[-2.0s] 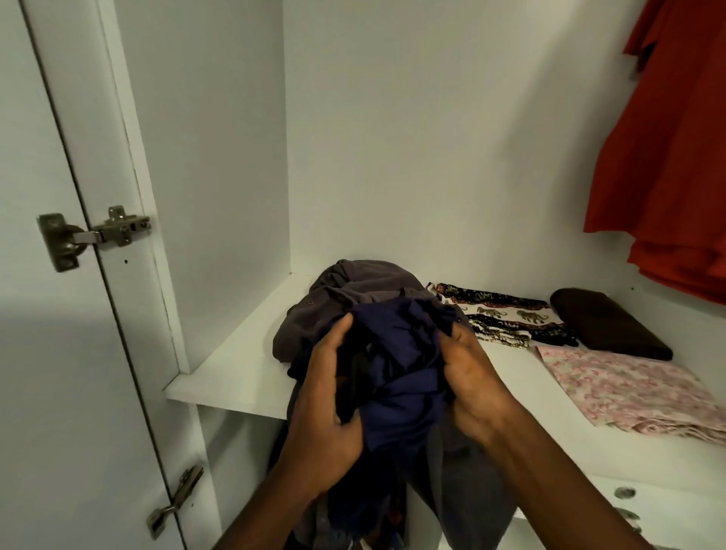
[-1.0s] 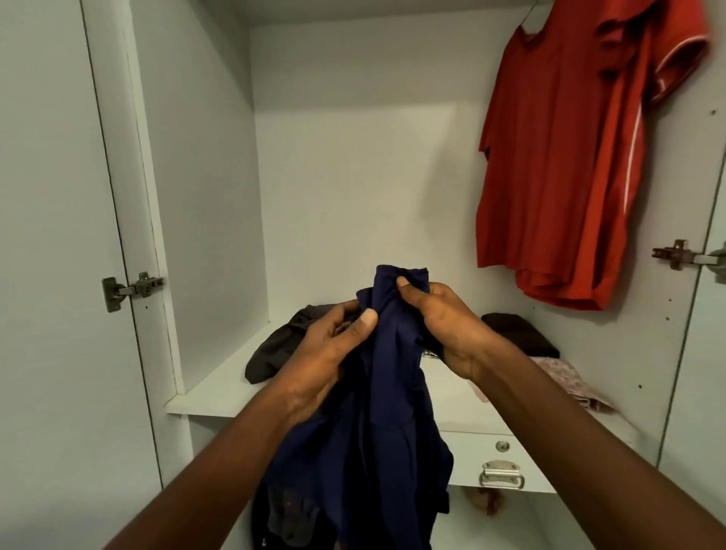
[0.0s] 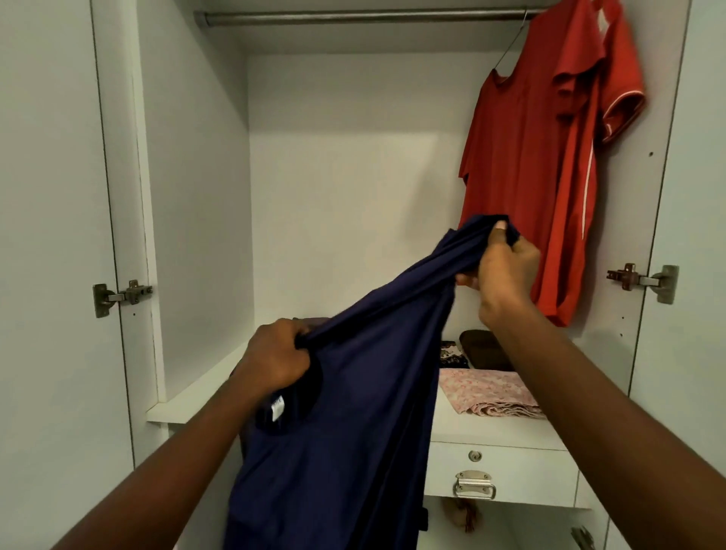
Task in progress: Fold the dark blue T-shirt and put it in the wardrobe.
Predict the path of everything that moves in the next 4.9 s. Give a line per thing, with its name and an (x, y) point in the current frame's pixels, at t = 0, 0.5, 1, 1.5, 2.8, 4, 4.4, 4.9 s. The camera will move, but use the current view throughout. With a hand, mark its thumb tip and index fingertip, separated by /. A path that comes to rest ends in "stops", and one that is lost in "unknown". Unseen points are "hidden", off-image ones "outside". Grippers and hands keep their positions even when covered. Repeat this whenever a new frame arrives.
dark blue T-shirt: (357, 414) (385, 416) (308, 441) (283, 417) (378, 438) (342, 511) (349, 512) (346, 411)
left hand: (295, 350)/(328, 341) (253, 321)/(256, 324) (321, 277)/(308, 303) (328, 276)/(299, 270) (290, 338)/(294, 343) (244, 376)/(242, 376) (230, 386)/(236, 381) (286, 318)/(283, 312)
right hand: (501, 223)/(482, 229) (556, 279)/(545, 282) (407, 318)/(411, 304) (327, 367)/(352, 335) (449, 306)/(444, 309) (462, 383)/(460, 380) (476, 389)/(478, 391) (426, 321)/(431, 323)

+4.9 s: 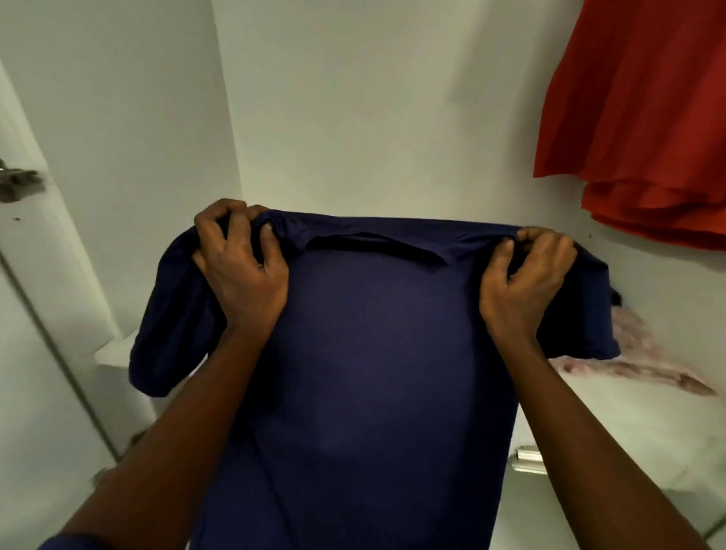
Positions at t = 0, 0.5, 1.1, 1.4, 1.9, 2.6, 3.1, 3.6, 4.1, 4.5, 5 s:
dark blue T-shirt: (369, 380) (368, 337) (359, 319) (340, 331) (331, 341) (332, 330) (326, 308) (321, 317) (366, 312) (399, 320) (390, 341)
left hand: (267, 229)/(263, 218) (313, 247)/(302, 255) (289, 250)/(276, 243) (243, 276)/(202, 269) (211, 276)/(213, 309) (220, 252)/(210, 248) (210, 179)/(194, 168) (203, 220)/(201, 231) (329, 216)/(323, 222) (418, 317)/(410, 293) (268, 367)/(270, 353)
right hand: (507, 239)/(514, 241) (424, 258)/(443, 264) (413, 245)/(420, 244) (301, 248)/(295, 239) (285, 257)/(291, 267) (283, 265)/(282, 259) (279, 228)/(285, 227) (278, 242)/(275, 238) (313, 226)/(305, 228) (344, 257)/(347, 249) (323, 297)/(320, 288)

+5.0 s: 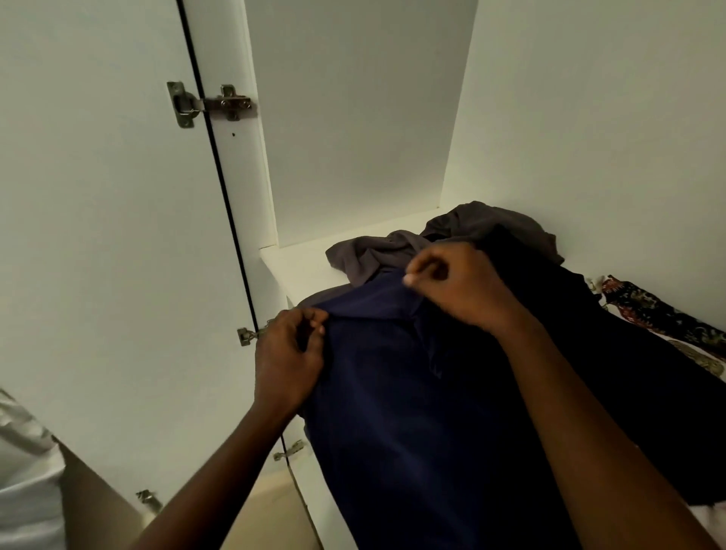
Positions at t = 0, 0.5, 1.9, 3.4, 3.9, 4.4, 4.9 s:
dark blue T-shirt: (465, 397) (451, 396) (459, 436) (474, 384) (484, 394) (498, 400) (466, 377)
left hand: (321, 329)/(328, 317) (348, 305)/(342, 300) (323, 438)/(338, 417) (430, 247)/(412, 264) (515, 232)/(500, 245) (516, 224)/(502, 233) (514, 217)/(507, 233)
right hand: (407, 294)/(412, 282) (385, 278)/(380, 276) (478, 378)/(462, 329) (514, 236)/(527, 257) (522, 325)/(553, 319) (583, 331)/(589, 318) (513, 244)/(527, 242)

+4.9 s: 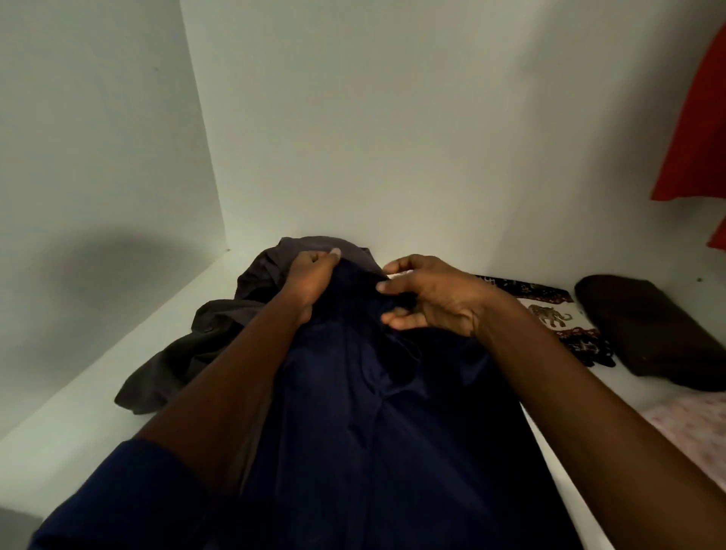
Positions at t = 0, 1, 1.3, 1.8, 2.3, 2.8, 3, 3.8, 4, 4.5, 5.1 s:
dark blue T-shirt: (391, 437) (397, 472) (392, 468) (412, 501) (423, 488) (395, 478) (358, 484) (357, 501) (368, 479) (371, 425) (366, 397)
left hand: (337, 249)/(337, 266) (396, 330)/(384, 307) (542, 475)/(487, 471) (576, 534)/outside outside/(557, 526) outside/(448, 522) outside outside (329, 508)/(328, 459) (366, 279)/(313, 266) (331, 285)/(325, 270)
right hand: (378, 289)/(380, 278) (513, 355)/(510, 357) (524, 358)/(547, 361) (567, 326)/(564, 324) (551, 331)/(549, 318) (422, 271)/(428, 270) (373, 296)/(364, 292) (353, 286)/(348, 265) (373, 281)/(365, 266) (436, 312)/(443, 318) (429, 287)/(435, 294)

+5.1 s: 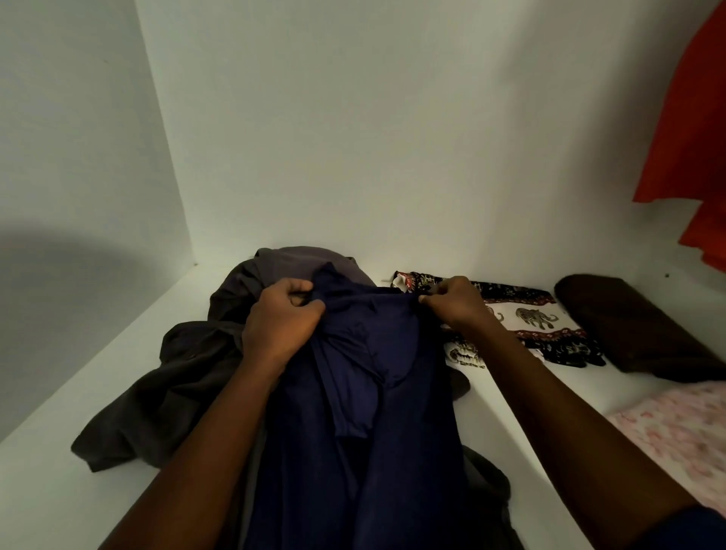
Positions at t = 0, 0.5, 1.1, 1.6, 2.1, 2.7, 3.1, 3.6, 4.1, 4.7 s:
dark blue T-shirt: (363, 420) (358, 425) (375, 455) (378, 460) (381, 452) (372, 481) outside outside outside outside
left hand: (320, 300)/(311, 284) (309, 294)/(295, 281) (419, 270)/(406, 258) (383, 301)/(381, 300) (374, 296)/(364, 305) (375, 305)/(355, 296) (380, 518)/(358, 487) outside outside outside
right hand: (420, 296)/(426, 303) (321, 347)/(339, 335) (390, 350)/(413, 347) (426, 343)/(429, 375) (392, 350)/(418, 320) (370, 404)/(377, 387) outside outside outside outside

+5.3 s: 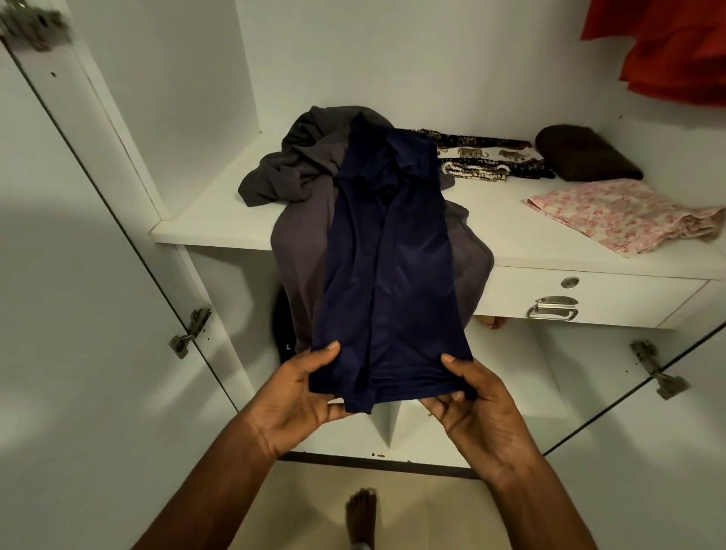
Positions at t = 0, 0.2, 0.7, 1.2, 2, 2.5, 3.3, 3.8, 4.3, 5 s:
dark blue T-shirt: (388, 266) (386, 262) (392, 200) (391, 209) (394, 181) (404, 126) (392, 176) (393, 155) (374, 108) (384, 202)
left hand: (344, 352)/(354, 344) (333, 336)/(334, 322) (342, 186)/(350, 192) (352, 180)/(345, 171) (334, 234)/(364, 212) (354, 73)/(362, 81) (378, 134)/(362, 130) (404, 90)/(404, 123) (375, 42)/(382, 54) (333, 159)/(338, 169)
right hand: (439, 364)/(438, 354) (449, 346)/(456, 325) (460, 196)/(442, 199) (438, 195)/(444, 196) (458, 250)/(433, 226) (458, 88)/(451, 90) (416, 147)/(421, 151) (410, 113)/(410, 103) (416, 82)/(416, 72) (418, 168)/(415, 175)

